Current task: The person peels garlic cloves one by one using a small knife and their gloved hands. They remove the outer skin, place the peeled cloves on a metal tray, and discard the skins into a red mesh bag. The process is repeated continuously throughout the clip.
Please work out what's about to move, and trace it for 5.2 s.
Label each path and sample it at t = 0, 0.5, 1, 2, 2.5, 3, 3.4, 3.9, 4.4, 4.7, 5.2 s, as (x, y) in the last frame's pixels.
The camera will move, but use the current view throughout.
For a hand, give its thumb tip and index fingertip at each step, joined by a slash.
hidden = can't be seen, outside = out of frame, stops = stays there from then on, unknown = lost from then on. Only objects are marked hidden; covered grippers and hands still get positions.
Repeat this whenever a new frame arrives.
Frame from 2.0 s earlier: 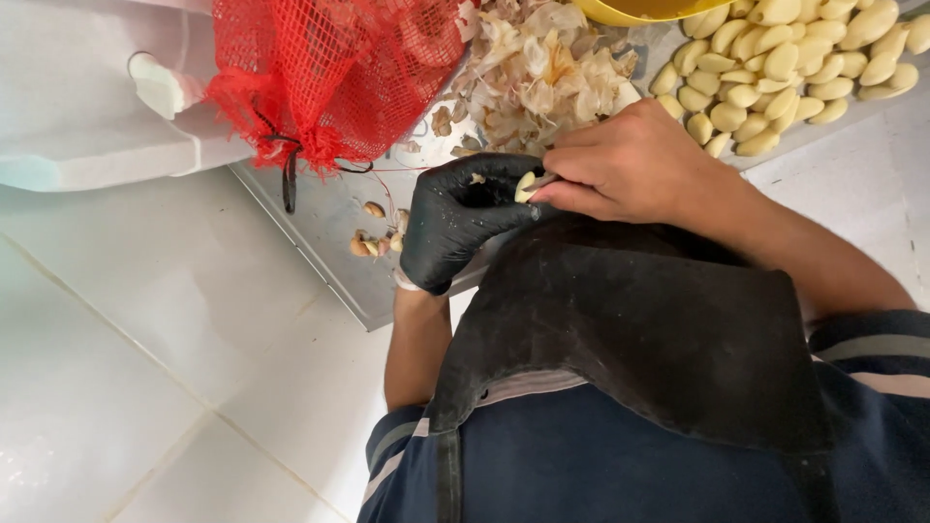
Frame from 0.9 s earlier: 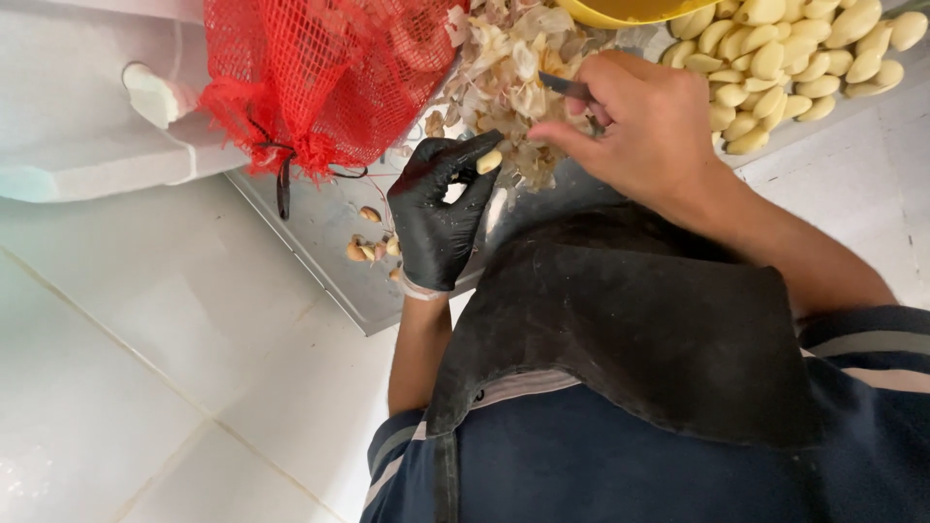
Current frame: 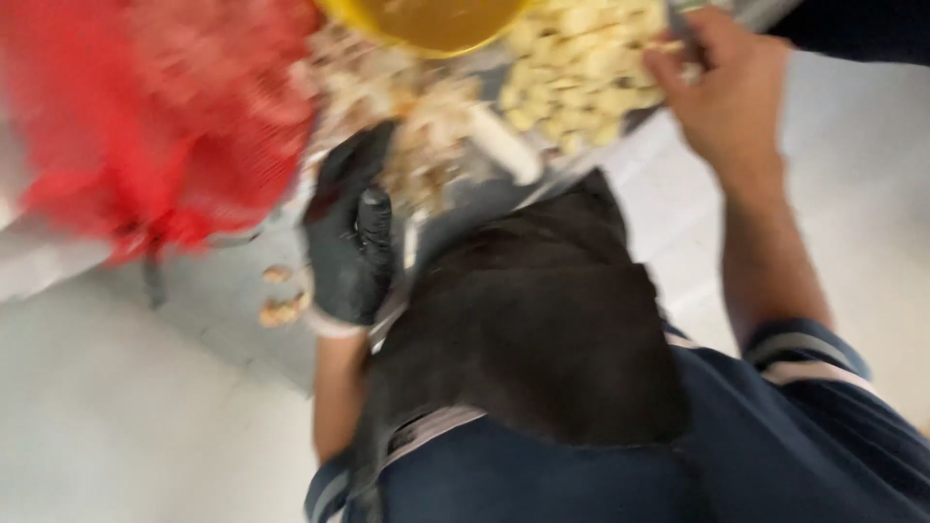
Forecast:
small paring knife: (686, 36) hidden hidden (428, 260) (437, 215) (427, 210) (425, 228) (416, 234) (431, 240) (440, 230) (401, 218)
plump garlic clove: hidden hidden (314, 341) (332, 314) (397, 237) (397, 233) (405, 247) (398, 248) (397, 244) (369, 235) (389, 238)
left hand: (379, 198)/(395, 139) (382, 206)/(311, 142) (248, 351)/(229, 320) (341, 311)/(325, 306) (401, 245)/(384, 219) (412, 251)/(384, 216) (428, 256)/(397, 225) (423, 254)/(394, 224) (426, 256)/(397, 221) (386, 247)/(366, 204) (396, 246)/(393, 211)

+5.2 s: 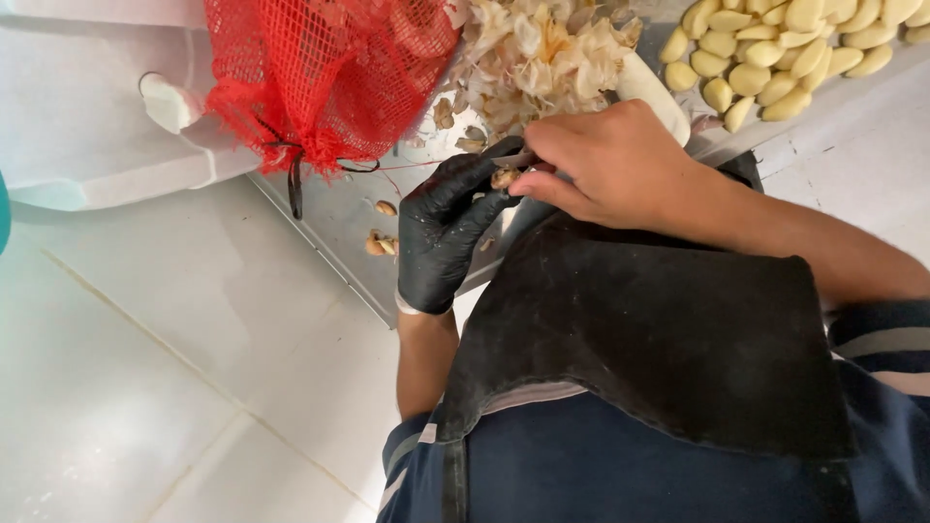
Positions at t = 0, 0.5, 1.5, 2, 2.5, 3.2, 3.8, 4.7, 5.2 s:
small paring knife: (517, 160) (522, 154) (516, 141) (516, 148) (543, 131) (526, 133) (512, 135) (527, 192) (525, 159)
plump garlic clove: (504, 179) (512, 170) (511, 155) (509, 163) (528, 167) (483, 149) (484, 159) (490, 171) (505, 168)
left hand: (511, 188)/(515, 149) (506, 175)/(510, 147) (510, 159)/(500, 124) (524, 159)/(517, 142) (533, 171)/(528, 137) (501, 164)/(480, 126) (493, 164)/(493, 132) (495, 188)/(489, 133) (508, 179)/(503, 136)
right hand: (516, 188)/(554, 167) (511, 189)/(560, 177) (512, 171)/(556, 162) (513, 169)/(562, 174) (545, 145)/(560, 169) (552, 184)/(609, 178) (514, 163)/(533, 130) (528, 192)/(573, 183) (516, 199)/(546, 151)

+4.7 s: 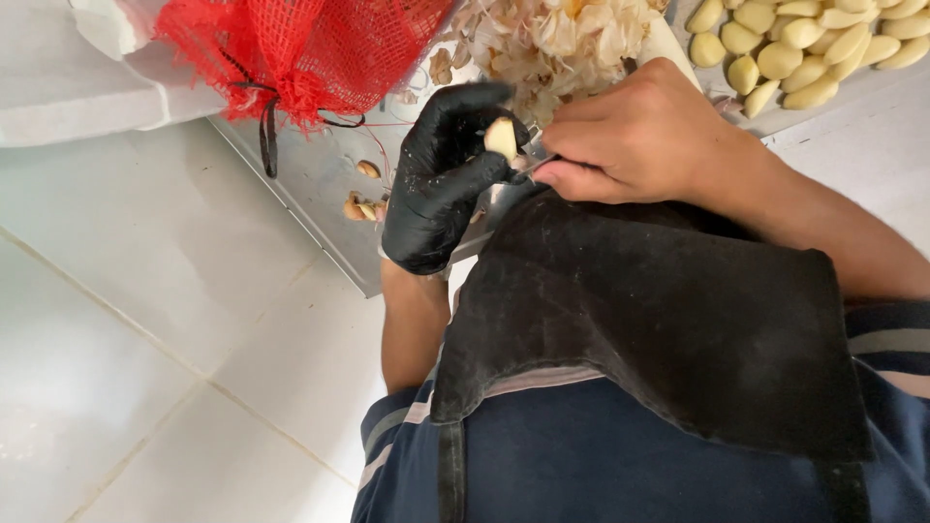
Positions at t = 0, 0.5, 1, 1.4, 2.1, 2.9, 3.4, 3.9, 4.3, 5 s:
small paring knife: (536, 164) (538, 127) (547, 114) (552, 120) (541, 126) (556, 112) (562, 123) (566, 140) (566, 145) (568, 132)
plump garlic clove: (501, 138) (517, 136) (515, 134) (516, 135) (525, 124) (526, 131) (533, 128) (534, 123) (523, 140) (528, 162)
left hand: (506, 158)/(503, 93) (520, 148)/(518, 98) (548, 148)/(509, 122) (544, 145)/(520, 124) (548, 141)/(526, 115) (540, 148)/(515, 115) (556, 145)/(524, 114) (542, 140)/(517, 89) (546, 138)/(522, 116) (562, 161)/(537, 142)
right hand: (539, 165)/(586, 158) (524, 172)/(561, 119) (545, 125)/(597, 140) (544, 137)/(594, 135) (541, 138)/(589, 148) (550, 135)/(579, 119) (561, 128)/(625, 140) (560, 149)/(611, 155) (566, 153)/(619, 157) (572, 141)/(618, 160)

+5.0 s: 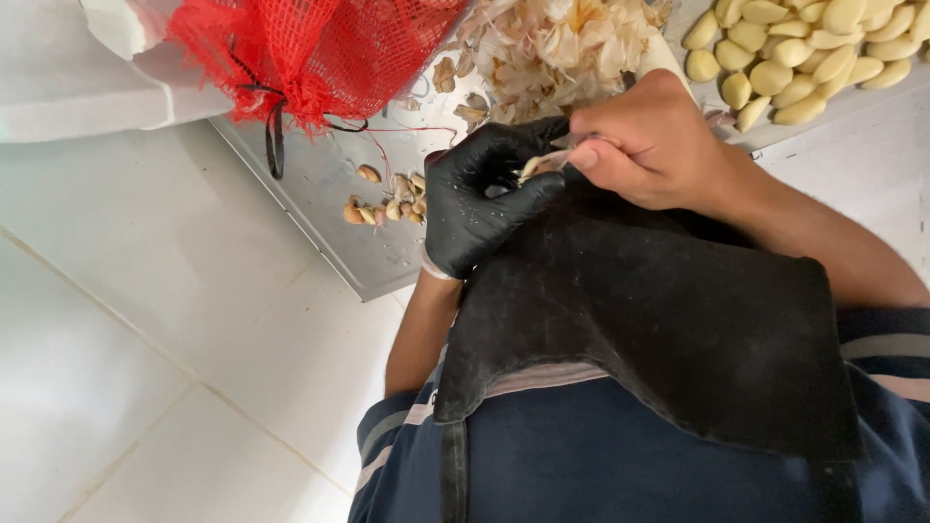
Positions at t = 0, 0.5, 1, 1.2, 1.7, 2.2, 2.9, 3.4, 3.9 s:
small paring knife: (571, 141) (575, 119) (579, 28) (601, 23) (601, 94) (585, 112) (545, 147) (552, 158) (572, 154)
plump garlic clove: (532, 169) (534, 156) (509, 147) (504, 149) (510, 157) (537, 139) (538, 167) (539, 159) (510, 142)
left hand: (565, 169)/(541, 149) (562, 159)/(549, 136) (535, 150)/(519, 121) (535, 152)/(516, 131) (551, 177)/(521, 150) (537, 166)/(540, 107) (535, 176)/(547, 141) (538, 171)/(545, 142) (509, 141)/(519, 121)
right hand: (576, 150)/(618, 169) (562, 127)/(587, 155) (546, 97)/(586, 58) (555, 75)/(578, 33) (550, 128)/(552, 87) (541, 155)/(547, 125) (544, 177)/(592, 153) (548, 171)/(603, 164) (564, 167)/(613, 169)

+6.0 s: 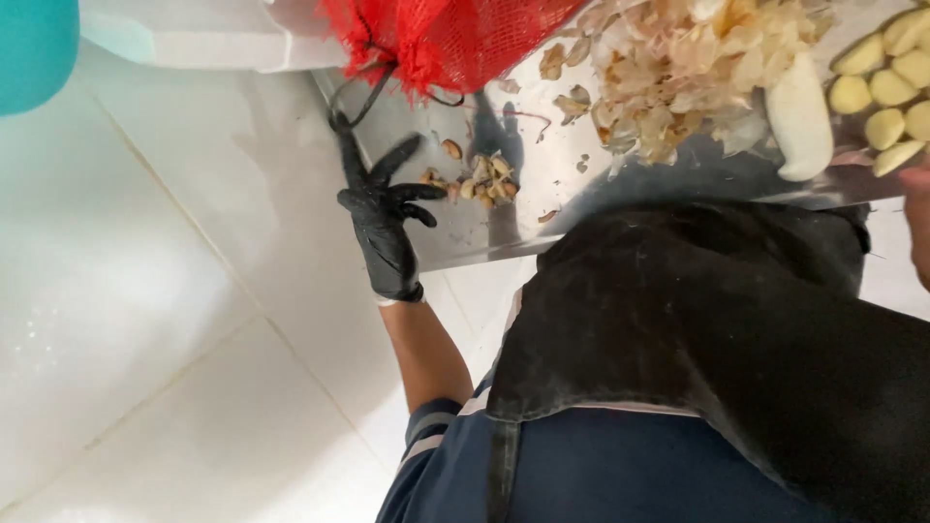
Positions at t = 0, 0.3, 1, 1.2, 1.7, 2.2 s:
small paring knife: hidden hidden hidden (794, 190) (700, 148) (708, 165)
small garlic clove: (430, 180) (430, 180) (436, 166) (432, 165) (613, 161) (637, 164)
left hand: (330, 182)/(354, 131) (391, 200)/(408, 187) (446, 172)/(424, 149) (439, 170)/(426, 155) (636, 168)/(604, 110) (662, 180)/(621, 115)

